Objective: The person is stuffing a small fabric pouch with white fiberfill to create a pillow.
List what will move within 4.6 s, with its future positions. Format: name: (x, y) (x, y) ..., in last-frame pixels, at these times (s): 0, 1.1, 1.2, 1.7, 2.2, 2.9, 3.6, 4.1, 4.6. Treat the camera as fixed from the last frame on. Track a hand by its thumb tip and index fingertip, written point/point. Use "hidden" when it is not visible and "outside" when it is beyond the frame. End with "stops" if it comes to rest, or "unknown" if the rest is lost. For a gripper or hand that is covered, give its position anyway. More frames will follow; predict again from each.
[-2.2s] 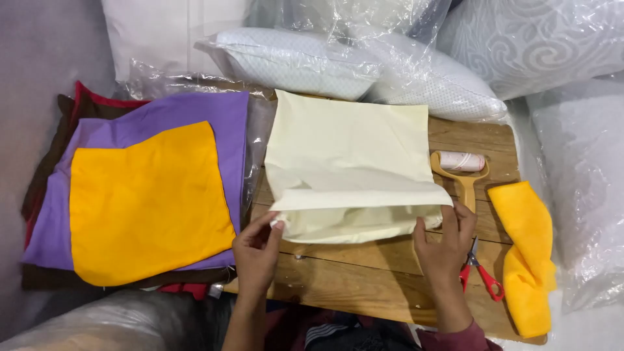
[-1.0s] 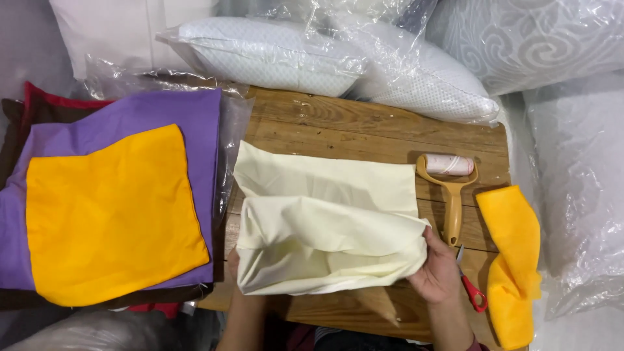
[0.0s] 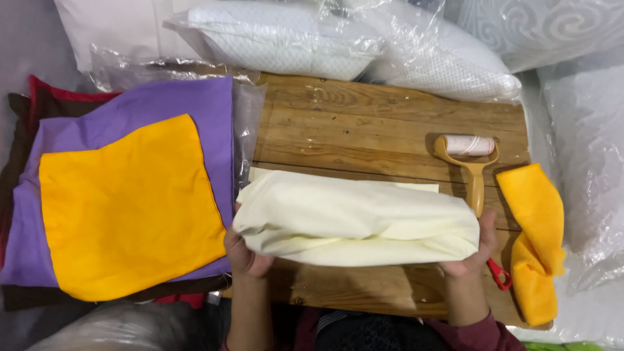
cream fabric pouch: (356, 218) (355, 239) (370, 250) (361, 246) (363, 238) (386, 262) (369, 254) (355, 251) (356, 240)
left hand: (242, 211)/(256, 194) (269, 254)/(260, 220) (282, 269)/(281, 226) (307, 241)/(307, 243) (314, 249)/(312, 239) (322, 292)/(309, 229) (330, 273)/(313, 221) (321, 268)/(314, 250) (327, 273)/(319, 239)
right hand: (494, 214)/(448, 194) (478, 234)/(452, 227) (499, 230)/(482, 227) (476, 217)/(449, 199) (390, 264)/(358, 231) (397, 314)/(382, 229) (407, 302)/(390, 261) (405, 265)/(397, 257) (390, 285)/(377, 233)

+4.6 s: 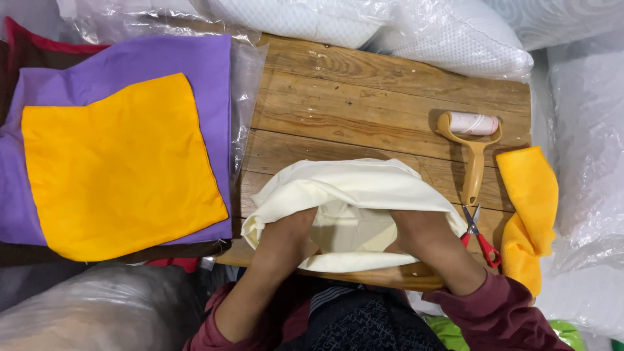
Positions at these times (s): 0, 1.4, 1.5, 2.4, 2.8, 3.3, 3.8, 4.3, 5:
small white fiberfill clump: hidden hidden hidden hidden hidden outside (349, 249) (354, 213) (365, 223)
left hand: (320, 245)/(314, 212) (322, 295)/(320, 263) (308, 330)/(301, 304) outside outside outside outside (338, 221)/(360, 192) (345, 227)/(369, 200)
right hand: (382, 259)/(372, 208) (355, 290)/(349, 252) (340, 306)/(330, 272) outside outside outside (363, 243)/(361, 216) (357, 222)/(351, 191) (376, 218)/(372, 214)

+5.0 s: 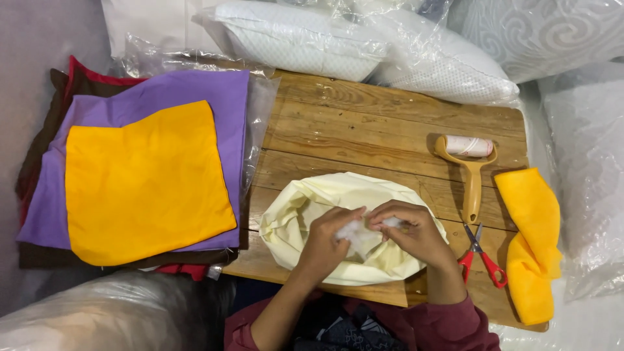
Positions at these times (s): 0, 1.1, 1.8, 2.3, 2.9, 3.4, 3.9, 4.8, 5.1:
small white fiberfill clump: (363, 234) (346, 224) (335, 226) (361, 224) (376, 216) (369, 217) (363, 218) stops
left hand: (343, 239)/(366, 212) (365, 224)/(366, 210) (331, 237)/(335, 198) (373, 229)/(374, 214) (363, 231)/(374, 208) (328, 253)/(324, 193) (277, 219)/(280, 212) (297, 227)/(270, 178) (291, 241)/(268, 185)
right hand: (372, 228)/(369, 224) (366, 219)/(363, 215) (382, 204)/(382, 193) (375, 222)/(372, 223) (387, 199)/(389, 195) (359, 234)/(366, 203) (450, 214)/(461, 201) (392, 228)/(383, 223) (389, 246)/(368, 181)

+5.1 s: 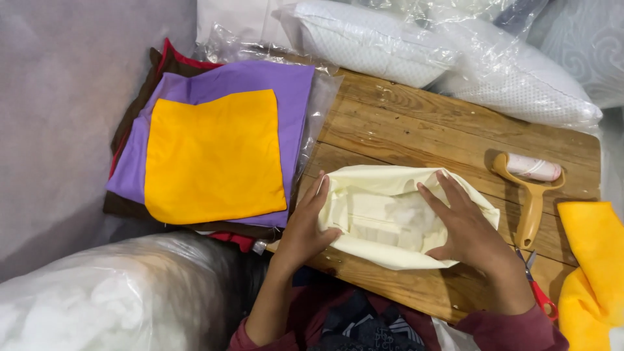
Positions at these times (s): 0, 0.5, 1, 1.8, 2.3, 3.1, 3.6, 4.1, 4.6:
cream fabric pouch: (400, 216) (393, 212) (393, 212) (393, 212) (393, 212) (393, 212) (393, 212) (393, 212) (396, 197)
large white fiberfill clump: hidden hidden hidden outside (156, 254) (390, 215) (422, 198) (408, 197) (390, 193)
left hand: (338, 231)/(325, 175) (303, 304)/(302, 291) outside outside outside (420, 244)/(397, 181) (424, 191)/(428, 187) (398, 207)/(398, 197) (378, 188)/(379, 150)
right hand: (433, 255)/(422, 186) (355, 266)/(346, 236) outside outside (148, 284)/(153, 247) (381, 224)/(393, 207) (439, 216)/(451, 193) (438, 200)/(437, 200) (418, 229)/(415, 232)

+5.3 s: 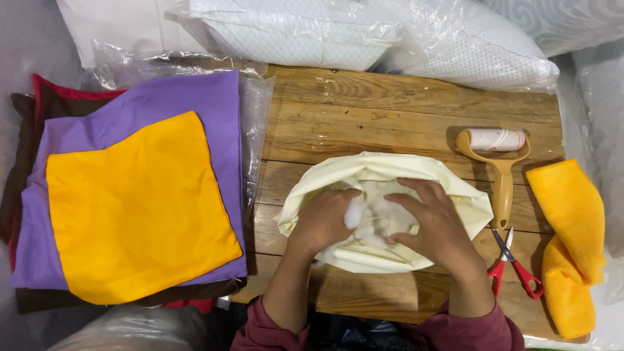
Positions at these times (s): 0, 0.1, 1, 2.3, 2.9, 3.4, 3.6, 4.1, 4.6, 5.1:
large white fiberfill clump: (367, 214) (372, 214) (332, 209) (358, 216) (369, 213) (386, 209) (378, 209) (380, 210) (381, 207) (378, 205)
left hand: (352, 226)/(362, 193) (355, 226)/(367, 188) (346, 220)/(344, 202) (364, 219)/(367, 203) (361, 223)/(376, 190) (362, 207)/(355, 202) (360, 208)/(358, 192) (365, 206)/(374, 203) (348, 199)/(353, 191) (355, 200)/(363, 178)
right hand: (394, 241)/(391, 205) (399, 248)/(398, 224) (401, 209)/(403, 206) (399, 230)/(385, 214) (398, 240)/(395, 229) (416, 202)/(438, 190) (414, 195)/(430, 203) (404, 200)/(398, 204) (427, 193)/(418, 196) (402, 194)/(401, 180)

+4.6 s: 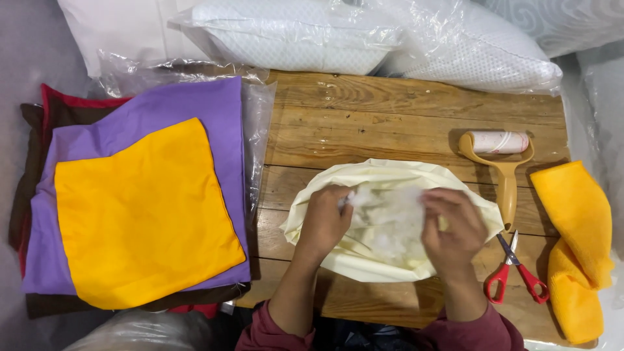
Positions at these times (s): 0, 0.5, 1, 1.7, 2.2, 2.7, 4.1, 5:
left hand: (350, 205)/(356, 197) (357, 206)/(366, 184) (362, 196)/(368, 167) (346, 197)/(365, 185) (390, 233)/(399, 197) (372, 208)/(386, 188) (387, 222)/(382, 181) (367, 192)/(359, 158)
right hand: (429, 199)/(420, 202) (405, 199)/(404, 186) (436, 188)/(447, 187) (422, 202)/(413, 197) (392, 223)/(389, 207) (394, 236)/(384, 215) (399, 213)/(401, 206) (425, 198)/(421, 191)

